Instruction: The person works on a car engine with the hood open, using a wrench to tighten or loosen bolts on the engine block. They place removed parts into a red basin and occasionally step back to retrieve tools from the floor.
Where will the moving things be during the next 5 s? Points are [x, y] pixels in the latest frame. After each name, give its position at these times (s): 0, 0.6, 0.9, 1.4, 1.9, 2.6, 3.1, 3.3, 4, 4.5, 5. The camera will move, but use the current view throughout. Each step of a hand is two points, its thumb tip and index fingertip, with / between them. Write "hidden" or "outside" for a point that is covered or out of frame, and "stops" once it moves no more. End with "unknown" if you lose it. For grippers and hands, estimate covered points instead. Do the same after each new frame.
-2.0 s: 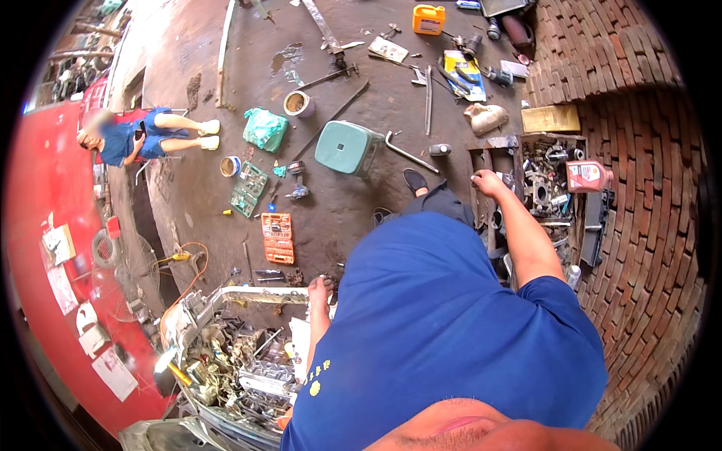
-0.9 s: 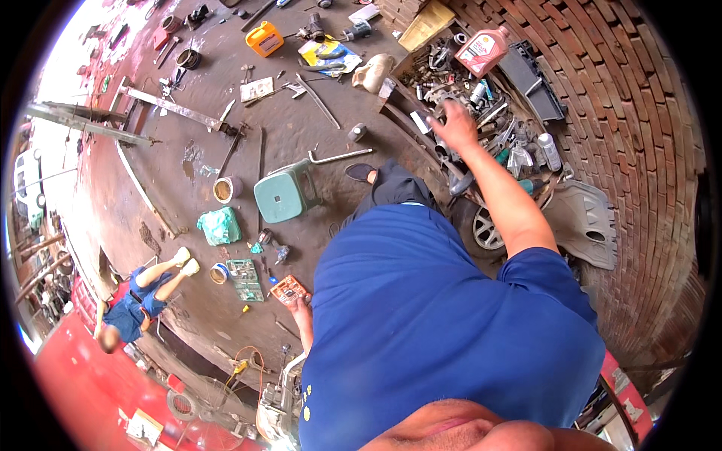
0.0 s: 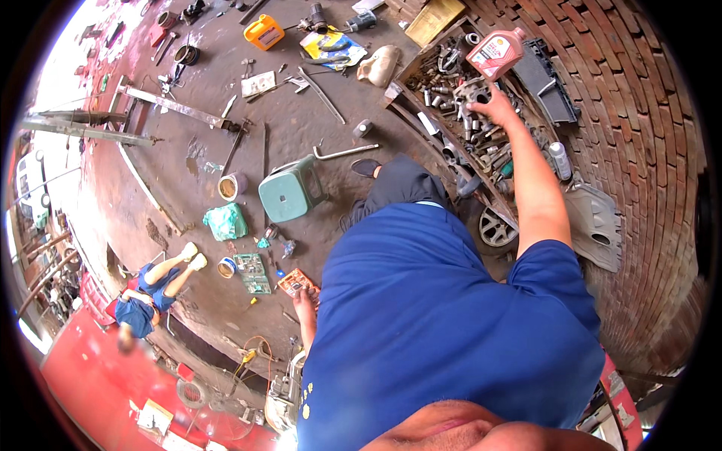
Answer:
metal throttle body: [474, 94] [498, 94] [493, 89] [496, 94] [487, 89] [450, 88] stops
left hand: [305, 287]/[307, 284] [303, 261]/[306, 261] [298, 265]/[302, 264] [302, 262]/[305, 261] [302, 267]/[305, 268] [302, 272]/[304, 270] [299, 263]/[303, 263] [300, 257]/[304, 257] [295, 258]/[299, 257] [293, 250]/[295, 249] [286, 258]/[290, 259]
right hand: [469, 107]/[486, 81] [517, 86]/[495, 80] [516, 79]/[490, 74] [531, 84]/[496, 71] [476, 92]/[495, 91] [439, 99]/[471, 75] [440, 105]/[460, 66] [437, 106]/[456, 68] [449, 168]/[453, 164] [462, 152]/[466, 153] [493, 111]/[499, 105]

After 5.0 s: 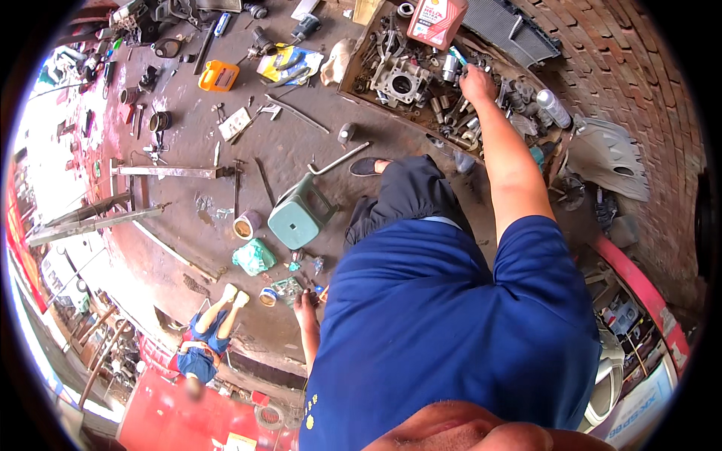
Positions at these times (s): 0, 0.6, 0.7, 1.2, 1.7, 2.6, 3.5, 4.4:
small dark metal socket: hidden [473, 69] [470, 65] [468, 92] [467, 82] hidden [286, 207] [272, 264]
left hand: [305, 290]/[309, 288] [306, 279]/[311, 277] [304, 275]/[309, 273] [308, 279]/[312, 278] [313, 283]/[317, 281] [321, 280]/[326, 281] [433, 299]/[438, 293] [389, 388]/[378, 372]
right hand: [462, 76]/[468, 67] [481, 63]/[477, 56] [481, 63]/[476, 55] [470, 72]/[466, 79] [462, 71]/[460, 73] [463, 37]/[461, 35] [292, 215]/[293, 206] [282, 268]/[282, 260]

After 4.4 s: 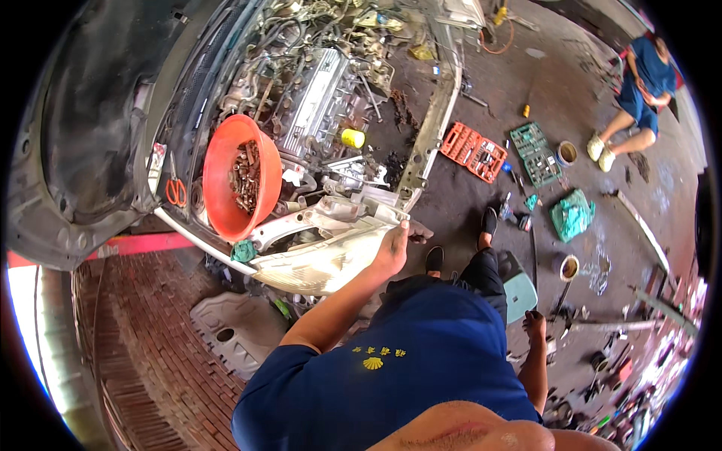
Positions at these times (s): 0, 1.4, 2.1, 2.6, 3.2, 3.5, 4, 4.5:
small dark metal socket: [534, 316] hidden hidden hidden [575, 226] [574, 237] [572, 231] [565, 243]
left hand: [403, 221]/[426, 235] [360, 206]/[352, 203] [351, 187]/[339, 188] [344, 167]/[329, 175] [331, 180]/[319, 188] stops
right hand: [527, 309]/[525, 312] [576, 196]/[574, 202] [581, 210]/[580, 216] [572, 216]/[568, 208] [568, 221]/[566, 229] [567, 233]/[567, 240] [566, 227]/[564, 233] [559, 238]/[558, 245]

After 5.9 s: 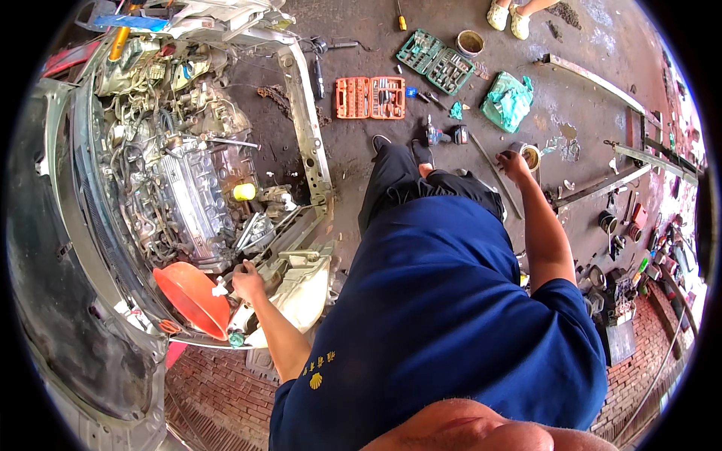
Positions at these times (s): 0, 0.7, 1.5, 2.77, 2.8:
right hand: [496, 154]/[499, 160] [497, 140]/[499, 145] [499, 136]/[500, 142] [495, 134]/[497, 140] [493, 134]/[495, 140]

